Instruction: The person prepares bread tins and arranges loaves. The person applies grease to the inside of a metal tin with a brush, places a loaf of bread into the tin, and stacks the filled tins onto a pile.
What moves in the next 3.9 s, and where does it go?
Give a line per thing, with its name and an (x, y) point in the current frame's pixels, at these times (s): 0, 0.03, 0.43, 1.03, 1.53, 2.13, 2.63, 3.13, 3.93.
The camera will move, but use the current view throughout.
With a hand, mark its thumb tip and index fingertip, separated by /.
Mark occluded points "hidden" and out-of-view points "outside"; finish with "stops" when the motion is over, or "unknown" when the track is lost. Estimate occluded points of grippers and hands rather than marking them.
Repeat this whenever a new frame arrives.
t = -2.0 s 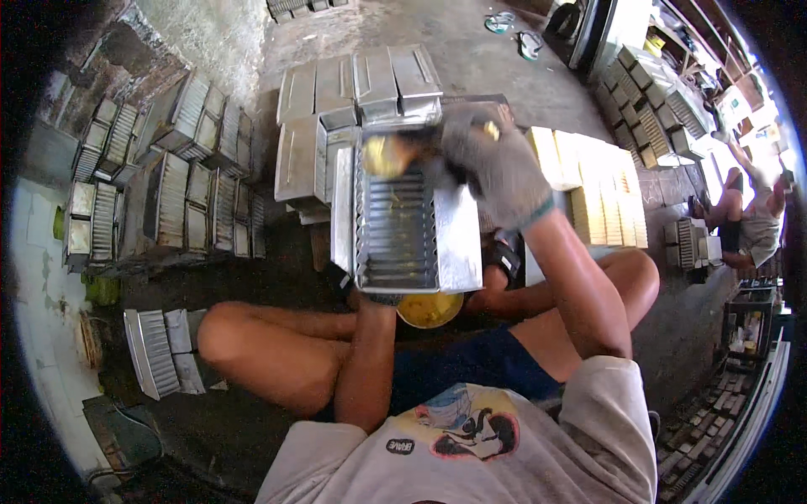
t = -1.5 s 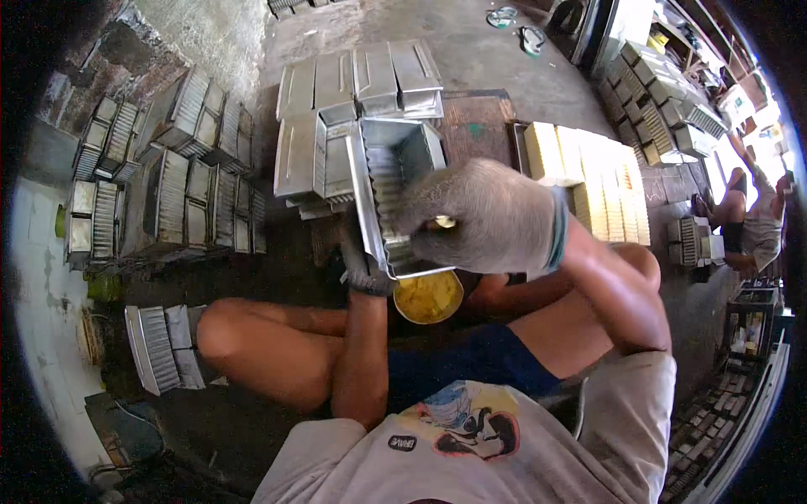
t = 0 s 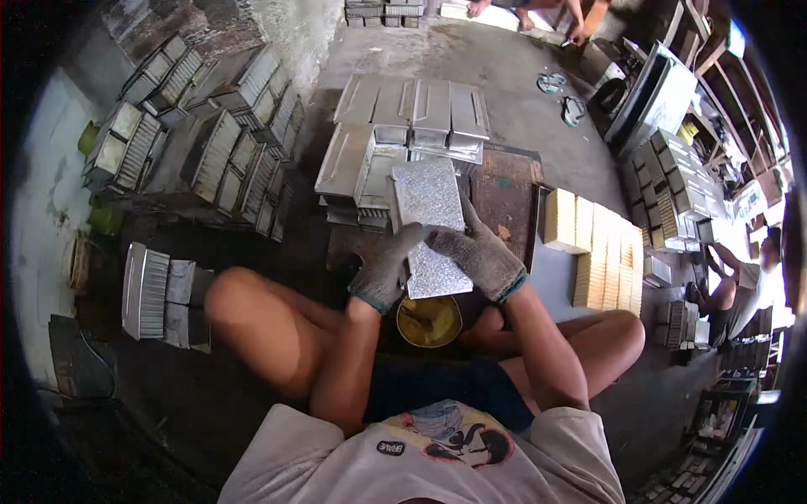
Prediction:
ribbed metal bread tin with lid: (429, 227) (427, 226) (473, 198) (138, 236) (161, 249) (160, 285) stops
ribbed metal bread tin with lid: (343, 161) (343, 161) (343, 161) (343, 161) (343, 161) (343, 161) (360, 145) (494, 211) (499, 224)
left hand: (413, 229)/(421, 222) (418, 228)/(425, 221) (430, 238)/(445, 141) (158, 270)/(113, 238) (167, 289)/(139, 283) (434, 209)/(411, 173) (381, 160)/(337, 123) (490, 241)/(474, 204) (479, 221)/(482, 217)
right hand: (430, 235)/(442, 192) (430, 236)/(442, 190) (481, 200)/(461, 148) (647, 111)/(567, 94) (664, 141)/(575, 104) (655, 142)/(601, 108) (606, 216)/(590, 207) (539, 236)/(528, 231) (533, 251)/(522, 240)

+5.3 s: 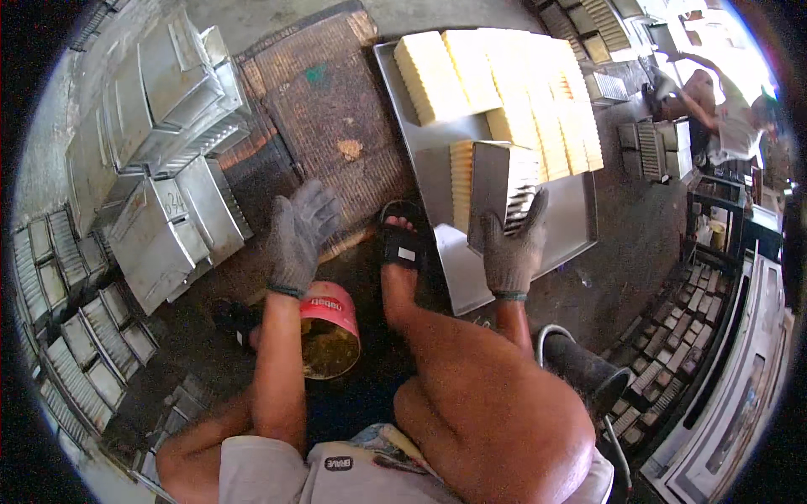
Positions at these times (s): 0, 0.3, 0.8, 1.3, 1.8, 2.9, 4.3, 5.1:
ribbed metal bread tin with lid: (502, 192) (536, 185) (274, 200) (185, 325) (181, 319) (250, 292) (215, 280) (172, 373)
grease brush with wooden handle: hidden hidden hidden hidden (309, 356) hidden outside (335, 342)
ridged loaf with browned top: (463, 185) (469, 179) (476, 170) (472, 197) (461, 265) stops
left hand: (280, 197)/(319, 185) (343, 142)/(390, 133) (235, 228)/(269, 200) (186, 329)/(201, 292) (196, 349)/(200, 319) (224, 318)/(226, 306) (218, 301)/(223, 280) (167, 397)/(159, 393)
right hand: (493, 222)/(545, 199) (572, 229)/(580, 208) (462, 240)/(465, 239) (480, 201)/(455, 176) (317, 343)/(319, 326) outside (226, 475)/(205, 459) (333, 323)/(330, 309)

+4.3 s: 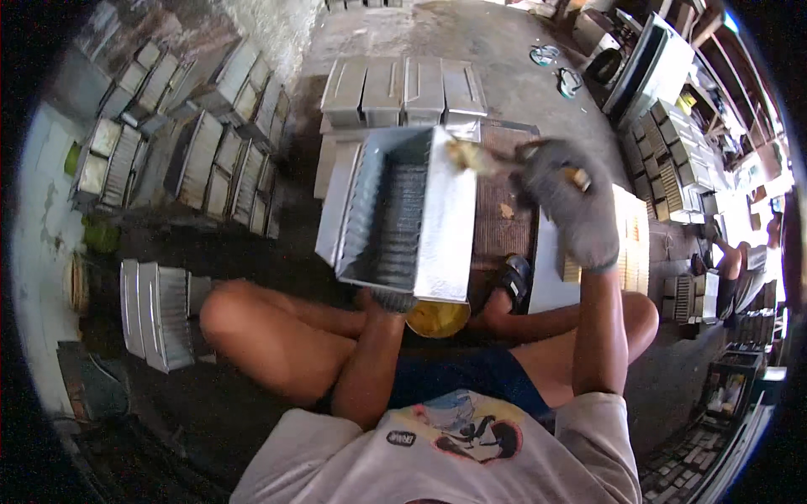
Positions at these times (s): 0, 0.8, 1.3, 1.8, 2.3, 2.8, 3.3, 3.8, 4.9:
ribbed metal bread tin with lid: (397, 212) (397, 200) (394, 200) (422, 214) (402, 212) (426, 209) (362, 210) (424, 200) (116, 341)
grease brush with wooden handle: (498, 161) (438, 316) (545, 190) (475, 219) (430, 242) (466, 269) (493, 243) hidden hidden
left hand: (375, 230)/(398, 218) (325, 224)/(357, 203) (330, 225)/(368, 210) (384, 225)/(408, 213) (368, 225)/(391, 213) (358, 229)/(394, 212) (362, 239)/(385, 223) (425, 222)/(380, 183) (171, 438)/(154, 416)
right hand: (532, 189)/(533, 176) (426, 313)/(428, 304) (543, 218)/(536, 209) (468, 214)/(463, 207) (470, 220)/(466, 204) (486, 273)/(475, 256) (513, 275)/(510, 258) (470, 214)/(456, 181) (104, 356)/(93, 307)

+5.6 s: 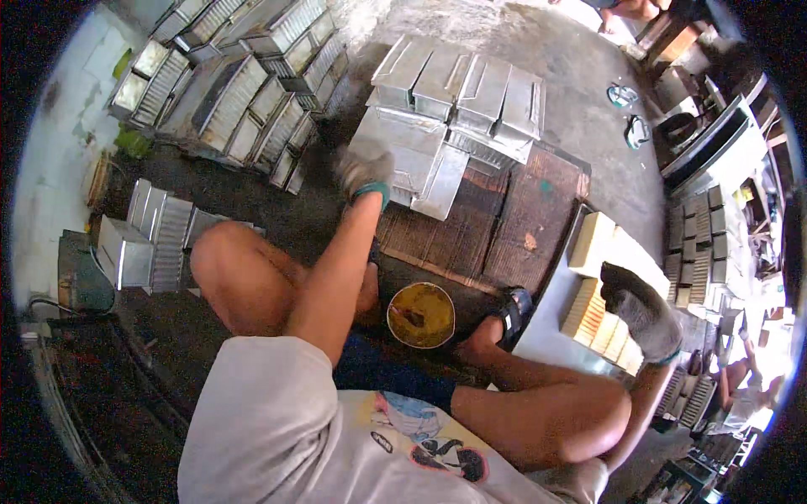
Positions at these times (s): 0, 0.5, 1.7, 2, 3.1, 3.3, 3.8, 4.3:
ribbed metal bread tin with lid: (388, 173) (376, 183) (537, 240) (549, 258) (601, 318) (580, 317) (578, 315) (565, 261)
pale ridged loaf: hidden hidden hidden hidden hidden hidden (564, 300) (578, 238)
left hand: (387, 157)/(356, 150) (361, 180)/(348, 182) (523, 191)/(526, 191) (528, 183)/(539, 198) (485, 236)/(476, 227) (486, 236)/(477, 226) (498, 244)/(488, 231) (533, 256)/(538, 232)
right hand: (616, 295)/(605, 267) (593, 267)/(576, 247) (520, 265)/(562, 254) (527, 275)/(567, 271) (584, 321)/(617, 322) (564, 320)/(595, 320) (569, 320)/(597, 316) (572, 290)/(559, 276)

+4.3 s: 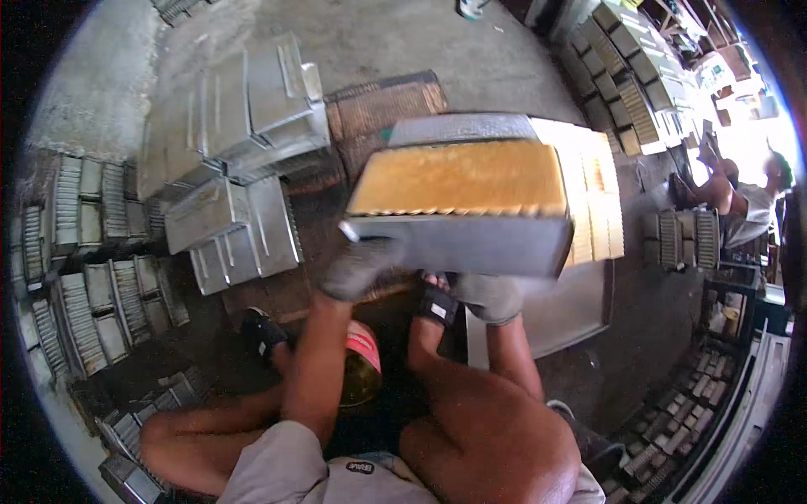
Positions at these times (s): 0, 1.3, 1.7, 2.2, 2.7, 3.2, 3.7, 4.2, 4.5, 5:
ribbed metal bread tin with lid: (460, 214) (420, 211) (435, 218) (518, 252) (552, 244) (369, 215) (355, 245) (241, 325) (224, 340) (232, 322)
pale ridged loaf: (456, 180) hidden (403, 189) (439, 213) (477, 239) (487, 242) (474, 269) stops
left hand: (407, 250)/(402, 206) (398, 237)/(388, 215) (398, 244)/(391, 234) (355, 243)/(357, 228) (433, 257)/(433, 215) (340, 238)/(352, 223) (346, 249)/(309, 180) (237, 350)/(256, 310) (214, 370)/(218, 346) (226, 362)/(234, 346)
right hand: (488, 247)/(466, 234) (426, 217)/(439, 187) (431, 245)/(457, 203) (499, 276)/(544, 244) (580, 268)/(560, 253) (476, 308)/(474, 305) (473, 397)/(459, 230) (319, 406)/(303, 367) (345, 370)/(358, 353) (332, 369)/(333, 355)

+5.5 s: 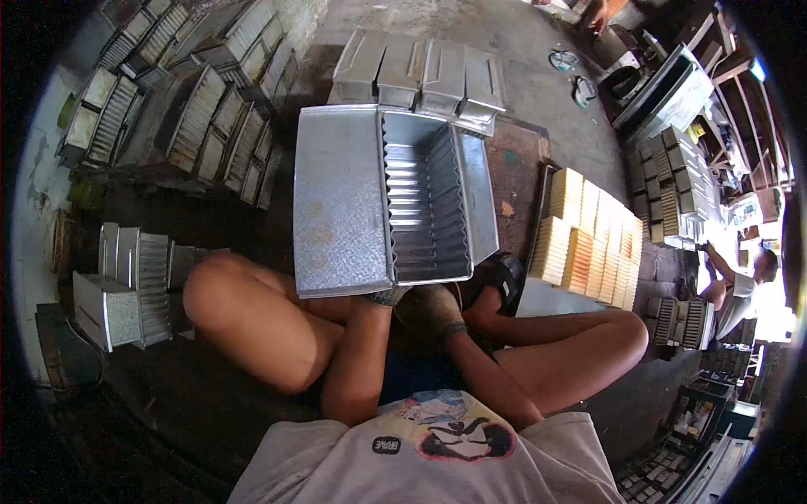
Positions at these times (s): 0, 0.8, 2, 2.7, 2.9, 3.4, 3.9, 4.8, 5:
ribbed metal bread tin with lid: (406, 202) (431, 229) (425, 204) (444, 220) (436, 216) (339, 181) (448, 209) (106, 242) (89, 257)
grease brush with wooden handle: (430, 285) (438, 224) (477, 156) (461, 248) (448, 220) (446, 305) (425, 300) stops
left hand: (363, 231)/(386, 219) (377, 219)/(407, 211) (380, 212)/(410, 201) (398, 217)/(427, 204) (392, 216)/(419, 201) (315, 204)/(335, 180) (449, 221)/(429, 188) (133, 335)/(106, 323) (125, 359)/(94, 346)
right hand: (411, 298)/(409, 289) (486, 255)/(478, 240) (512, 220)/(507, 195) (516, 214)/(504, 197) (503, 202)/(488, 190) (470, 301)/(468, 273) (474, 230)/(472, 191) (97, 222)/(104, 211) (88, 231)/(99, 221)

